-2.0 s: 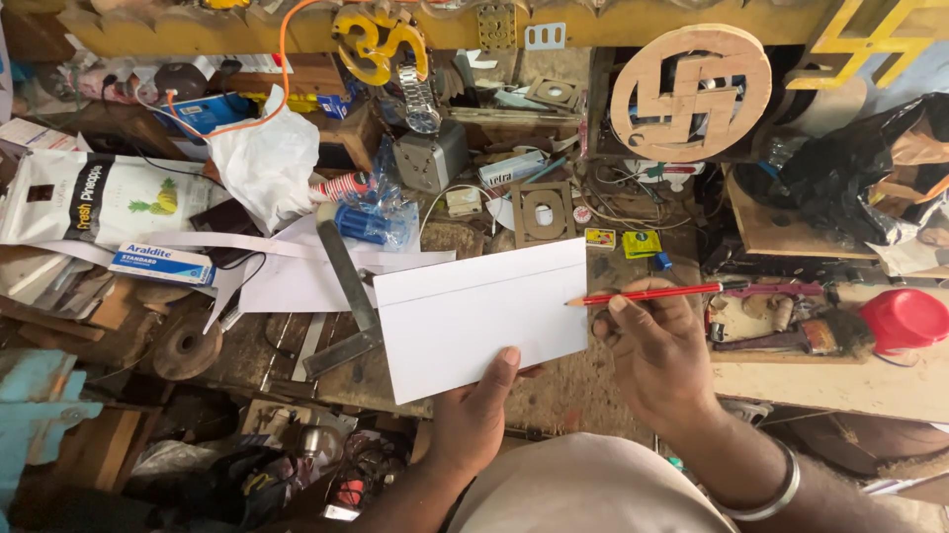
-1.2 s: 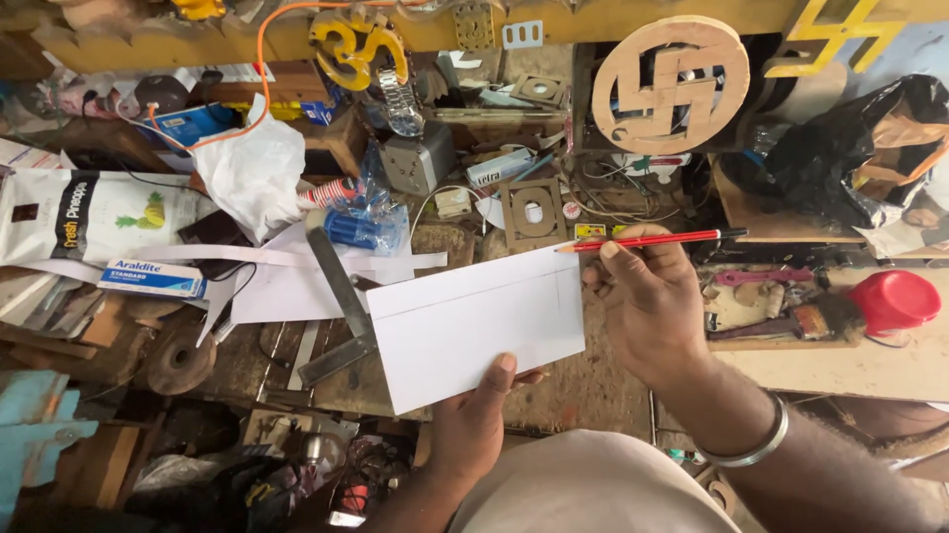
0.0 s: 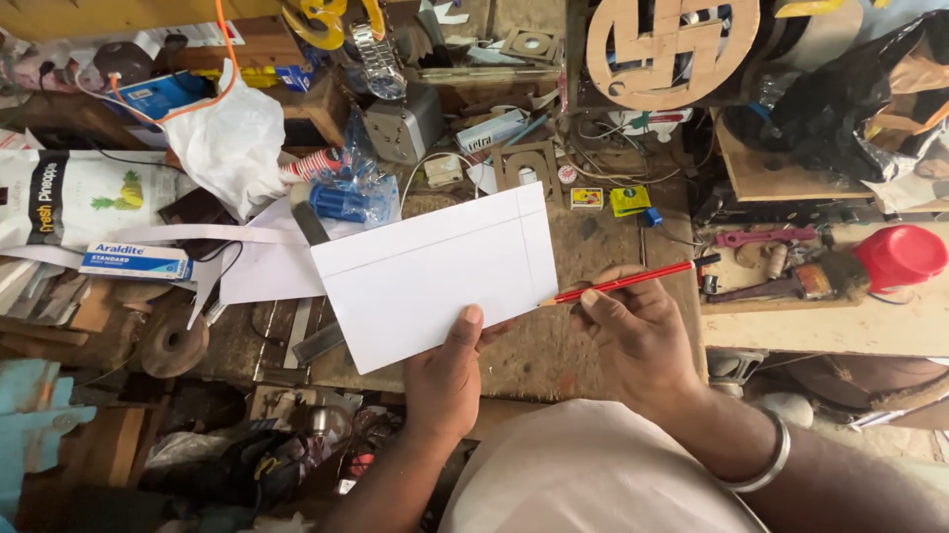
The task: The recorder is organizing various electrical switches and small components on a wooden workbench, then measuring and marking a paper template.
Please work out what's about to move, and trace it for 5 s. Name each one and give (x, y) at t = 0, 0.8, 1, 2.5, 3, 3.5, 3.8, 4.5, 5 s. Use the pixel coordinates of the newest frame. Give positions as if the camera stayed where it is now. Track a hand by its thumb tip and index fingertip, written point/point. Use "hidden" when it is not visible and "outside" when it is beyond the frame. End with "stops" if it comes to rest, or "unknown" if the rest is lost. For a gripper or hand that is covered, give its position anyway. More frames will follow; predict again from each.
white rectangular template card: (437, 277) (439, 280) (450, 281) (459, 284) (523, 320) (531, 319) (544, 319) stops
red pencil: (629, 280) (629, 278) (631, 245) (785, 329) (731, 340) (692, 348) (675, 351) (580, 348) (593, 344)
metal try square: (316, 244) (316, 244) (316, 244) (316, 244) (316, 244) (316, 244) (316, 244) (308, 296) (416, 344)
left hand: (471, 311)/(474, 284) (473, 314)/(474, 286) (482, 317)/(487, 292) (477, 309)/(481, 300) (509, 324)/(515, 327) (521, 332)/(501, 305) (452, 311)/(434, 295) (344, 345)/(331, 316) (398, 397)/(405, 364)
right hand: (597, 297)/(600, 285) (595, 293)/(601, 279) (592, 266)/(597, 256) (727, 359)/(718, 347) unknown

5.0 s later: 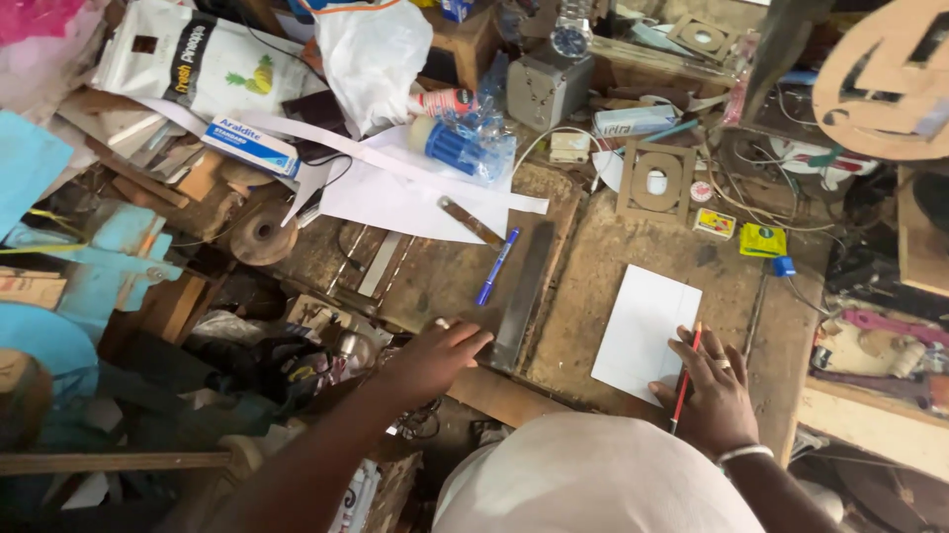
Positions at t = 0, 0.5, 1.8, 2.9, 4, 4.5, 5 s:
red pencil: (685, 379) (688, 369) (693, 356) (692, 363) (723, 379) (699, 381) (710, 379)
metal try square: (516, 318) (506, 269) stops
round blue tape measure: hidden hidden (358, 161) hidden (336, 192) (642, 378) (559, 344)
large white paper sheet: (415, 192) (415, 192) (455, 205) (412, 183) (426, 197) stops
left hand: (466, 358)/(483, 329) (407, 228)/(375, 220) (415, 161)/(379, 131) (384, 140)/(365, 123) (323, 179)/(357, 174) (655, 386)/(644, 353) (568, 348)/(557, 339)
right hand: (655, 387)/(673, 341) (655, 381)/(677, 338) (656, 377)/(676, 338) (657, 378)/(682, 343) (691, 382)/(702, 352) (661, 404)/(666, 378) (687, 389)/(693, 380)

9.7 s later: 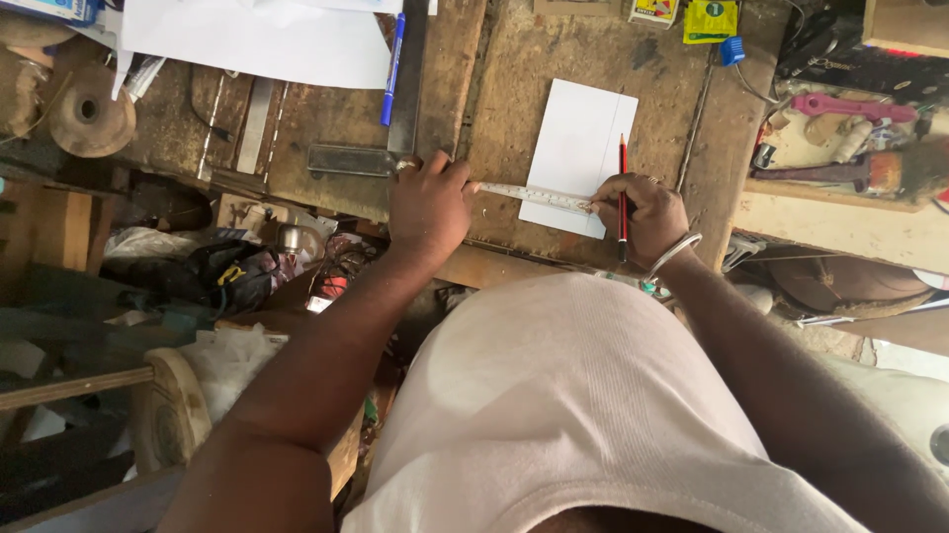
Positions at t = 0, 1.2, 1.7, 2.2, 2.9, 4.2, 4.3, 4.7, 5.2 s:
red pencil: (623, 198) (615, 194) (621, 191) (684, 204) (693, 238) (608, 241) stops
right hand: (596, 210)/(600, 197) (590, 206)/(598, 198) (593, 204)/(601, 195) (673, 200)/(654, 194) (687, 230)/(676, 223) (578, 232)/(582, 227) stops

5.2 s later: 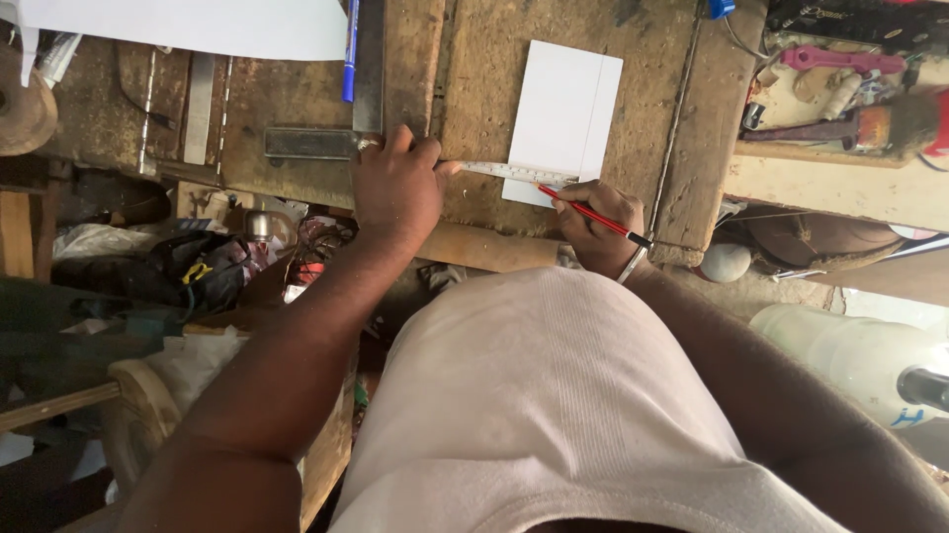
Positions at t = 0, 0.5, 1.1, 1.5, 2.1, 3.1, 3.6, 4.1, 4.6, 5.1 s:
red pencil: (595, 215) (593, 217) (594, 216) (594, 219) (629, 205) (636, 191) (636, 195) (633, 193) (634, 192) (640, 181)
right hand: (557, 202)/(566, 200) (556, 204)/(565, 201) (559, 203)/(566, 201) (561, 210)/(569, 205) (607, 187)/(601, 184) (608, 181)/(609, 170) (604, 180)/(609, 172) (603, 182)/(606, 171) (602, 179)/(606, 171) (606, 172)/(609, 160)

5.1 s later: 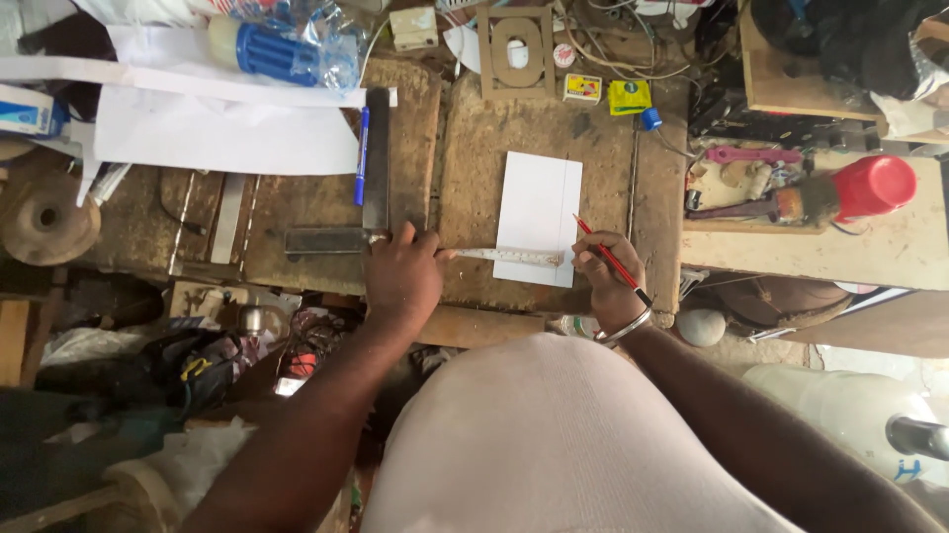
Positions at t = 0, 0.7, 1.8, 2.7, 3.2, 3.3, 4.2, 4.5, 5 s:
white rectangular template card: (538, 219) (538, 219) (512, 253) (541, 262) (568, 272) (586, 272) (576, 268) (570, 266) (593, 268)
red pencil: (612, 259) (598, 267) (564, 223) (669, 307) (656, 327) (665, 330) (658, 323) (662, 321) (681, 318)
metal try square: (377, 184) (377, 184) (377, 184) (377, 184) (377, 184) (377, 184) (377, 142) (479, 183) (488, 167)
round blue tape measure: (436, 253) hidden (255, 230) stops
left hand: (450, 255)/(428, 249) (321, 204)/(286, 189) (473, 307)/(480, 308) (473, 219)/(477, 215) (472, 215)/(481, 203) (378, 235)/(375, 217) (320, 206)/(354, 215) (395, 182)/(409, 197) (390, 196)/(420, 215)
right hand: (584, 253)/(585, 244) (574, 261)/(577, 243) (542, 235)/(553, 203) (627, 294)/(627, 282) (609, 315)/(618, 306) (625, 314)/(635, 307) (622, 307)/(630, 297) (627, 306)/(632, 298) (646, 300)/(650, 294)

